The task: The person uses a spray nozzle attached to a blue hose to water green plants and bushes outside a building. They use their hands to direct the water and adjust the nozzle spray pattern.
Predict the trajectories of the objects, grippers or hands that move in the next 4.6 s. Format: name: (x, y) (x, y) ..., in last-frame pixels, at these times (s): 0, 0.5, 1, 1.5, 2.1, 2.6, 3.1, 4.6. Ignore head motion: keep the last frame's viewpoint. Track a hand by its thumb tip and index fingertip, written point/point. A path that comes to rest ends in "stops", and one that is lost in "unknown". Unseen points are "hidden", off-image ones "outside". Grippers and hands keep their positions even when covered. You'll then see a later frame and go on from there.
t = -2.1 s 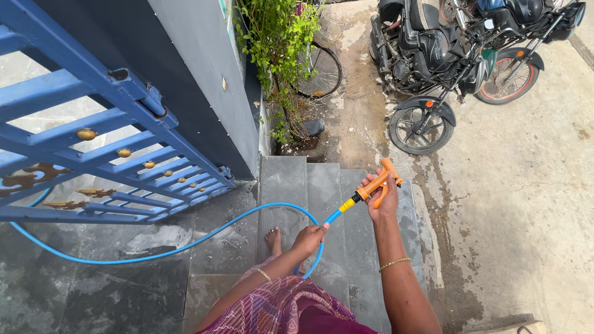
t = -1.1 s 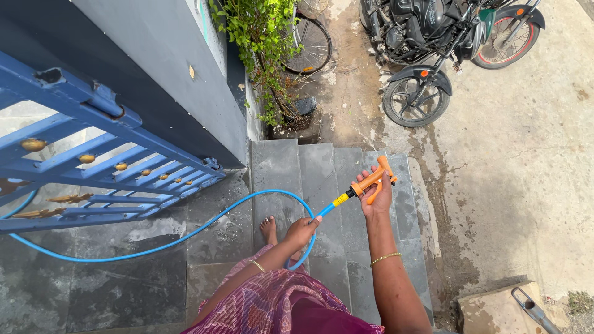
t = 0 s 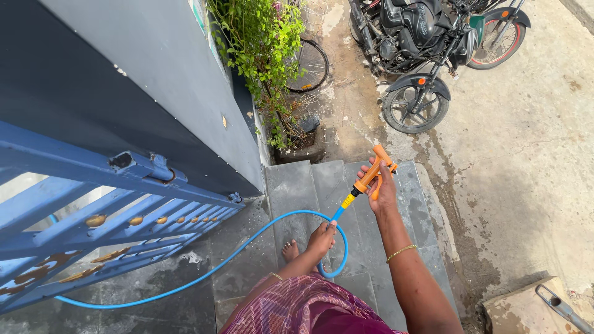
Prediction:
orange spray nozzle: (375, 169) (356, 147) (338, 120) (328, 72) (326, 20) outside outside outside
blue hose: (255, 235) (252, 227) (252, 215) (291, 179) (297, 149) (296, 130) (296, 122) hidden
left hand: (334, 222)/(334, 233) (320, 204)/(320, 218) (306, 182)/(308, 196) (294, 136)/(298, 145) (300, 79)/(302, 89) (302, 52)/(297, 70) (296, 41)/(293, 56) (285, 39)/(290, 58)
right hand: (384, 162)/(371, 160) (363, 140)/(351, 140) (342, 112)/(331, 115) (334, 62)/(323, 64) (332, 9)/(321, 13) outside outside outside

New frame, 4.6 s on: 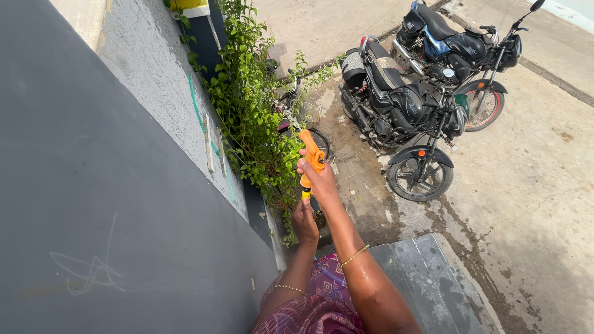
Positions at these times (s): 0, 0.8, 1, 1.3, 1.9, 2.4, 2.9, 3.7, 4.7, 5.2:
orange spray nozzle: (313, 158) (298, 166) (312, 160) (326, 158) (335, 157) (341, 154) (330, 180) (368, 262) outside outside
blue hose: hidden hidden (318, 265) (315, 263) (318, 270) (326, 269) (331, 303) outside outside outside
left hand: (304, 198)/(310, 211) (299, 208)/(309, 221) (302, 204)/(311, 217) (305, 195)/(308, 209) (308, 195)/(308, 209) (311, 189)/(310, 201) (310, 220)/(312, 236) (355, 309)/(360, 331) outside outside
right hand: (301, 163)/(302, 152) (289, 170)/(289, 161) (302, 164)/(304, 154) (318, 160)/(319, 149) (327, 160)/(327, 149) (335, 158)/(335, 145) (323, 183)/(320, 171) (360, 263)/(356, 254) outside outside

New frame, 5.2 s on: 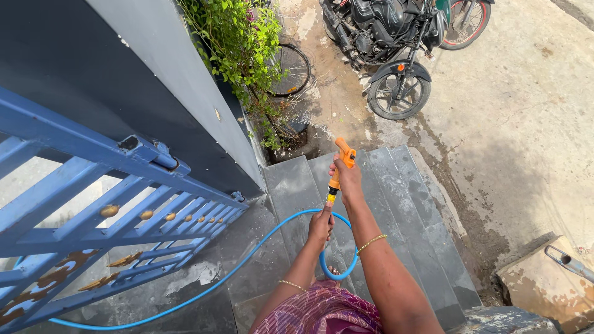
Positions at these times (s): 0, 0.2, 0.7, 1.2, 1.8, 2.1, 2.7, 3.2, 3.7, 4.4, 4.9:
orange spray nozzle: (343, 160) (347, 163) (358, 174) (374, 176) (372, 159) (363, 148) (329, 113) (292, 74) (278, 35) outside outside
blue hose: (265, 239) (264, 243) (269, 243) (278, 249) (277, 235) (276, 229) (270, 214) (298, 181) (290, 158) (273, 111) (276, 121)
left hand: (327, 203)/(330, 222) (332, 204)/(336, 217) (346, 209)/(348, 225) (359, 211)/(358, 228) (356, 193)/(352, 208) (347, 181)/(344, 196) (316, 149)/(317, 166) (287, 115)/(292, 132) (271, 88)/(277, 104) (261, 24)/(260, 35) (267, 42)/(270, 56)
right hand: (335, 158)/(335, 157) (340, 162)/(339, 160) (351, 173)/(349, 171) (367, 176)/(364, 173) (367, 158)/(365, 156) (357, 146)/(355, 146) (322, 112)/(321, 112) (284, 72)/(284, 72) (271, 36)/(269, 32) outside outside

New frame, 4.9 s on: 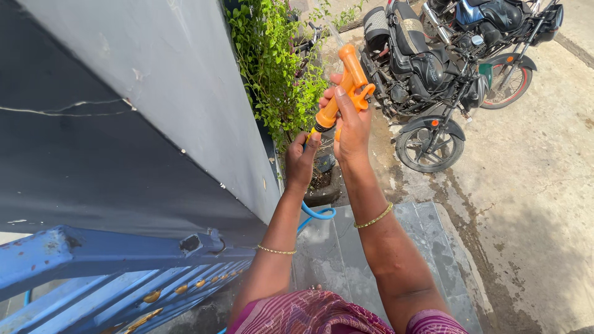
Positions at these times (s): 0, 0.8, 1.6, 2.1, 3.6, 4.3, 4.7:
orange spray nozzle: (347, 85) (382, 117) (376, 157) (386, 183) (473, 311) outside hidden
blue hose: (316, 215) (334, 236) (304, 254) (309, 268) (342, 287) outside outside
left hand: (317, 134)/(317, 144) (348, 157)/(346, 172) (355, 197)/(354, 215) (367, 222)/(368, 242) (430, 327)/outside outside outside
right hand: (341, 90)/(338, 77) (378, 117)/(374, 108) (370, 155)/(366, 150) (380, 180)/(376, 178) (480, 317)/(456, 294) outside unknown

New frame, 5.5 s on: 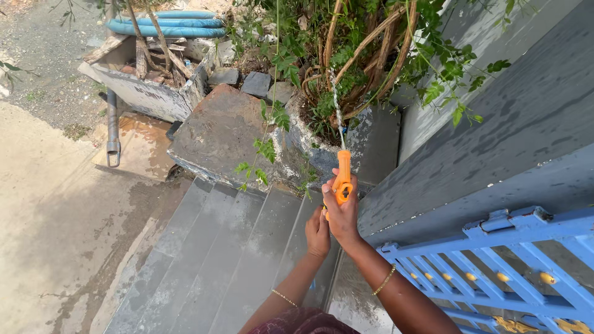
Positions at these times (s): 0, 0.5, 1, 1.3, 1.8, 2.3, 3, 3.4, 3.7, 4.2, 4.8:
orange spray nozzle: (342, 181) (246, 131) (201, 123) (205, 126) (208, 132) (211, 135) (214, 139) (211, 139) (209, 139) (217, 139) (176, 152)
blue hose: (313, 284) (284, 253) (265, 250) (261, 251) (257, 253) (257, 254) (253, 259) (257, 259) (260, 258) (252, 262) (250, 261)
left hand: (330, 211)/(333, 217) (272, 174)/(262, 159) (248, 164)/(243, 150) (250, 165)/(246, 152) (244, 170)/(239, 156) (242, 172)/(239, 158) (236, 170)/(225, 155) (240, 170)/(237, 156) (240, 174)/(241, 161) (236, 174)/(233, 160) (229, 175)/(226, 161)
right hand: (326, 188)/(335, 172) (229, 151)/(250, 123) (191, 142)/(207, 109) (194, 144)/(211, 114) (195, 147)/(213, 120) (200, 151)/(217, 124) (200, 154)/(216, 126) (200, 154)/(216, 126) (198, 154)/(215, 127) (204, 154)/(220, 129) (168, 172)/(178, 135)

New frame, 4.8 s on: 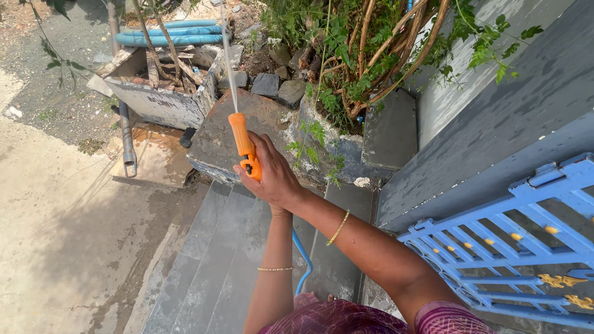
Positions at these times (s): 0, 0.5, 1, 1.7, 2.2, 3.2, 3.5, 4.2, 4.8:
orange spray nozzle: (245, 148) (284, 163) (284, 188) (345, 203) (413, 213) (430, 250) (431, 249) (422, 232) (408, 208)
blue hose: (304, 256) (299, 273) (303, 278) (302, 243) (333, 255) (389, 277) (391, 274) (390, 266) (339, 319)
left hand: (278, 171)/(271, 158) (290, 178)/(280, 163) (294, 188)/(285, 174) (329, 203)/(324, 190) (372, 235)/(372, 230) (392, 275)/(385, 290) (395, 273)/(387, 289) (392, 262)/(386, 275) (378, 237)/(371, 245)
right hand: (237, 169)/(247, 131) (261, 181)/(279, 151) (262, 204)/(278, 171) (314, 224)/(334, 193) (390, 224)/(405, 197) (426, 254)/(424, 233) (428, 252)/(428, 231) (425, 228)/(415, 218) (415, 200)/(402, 195)

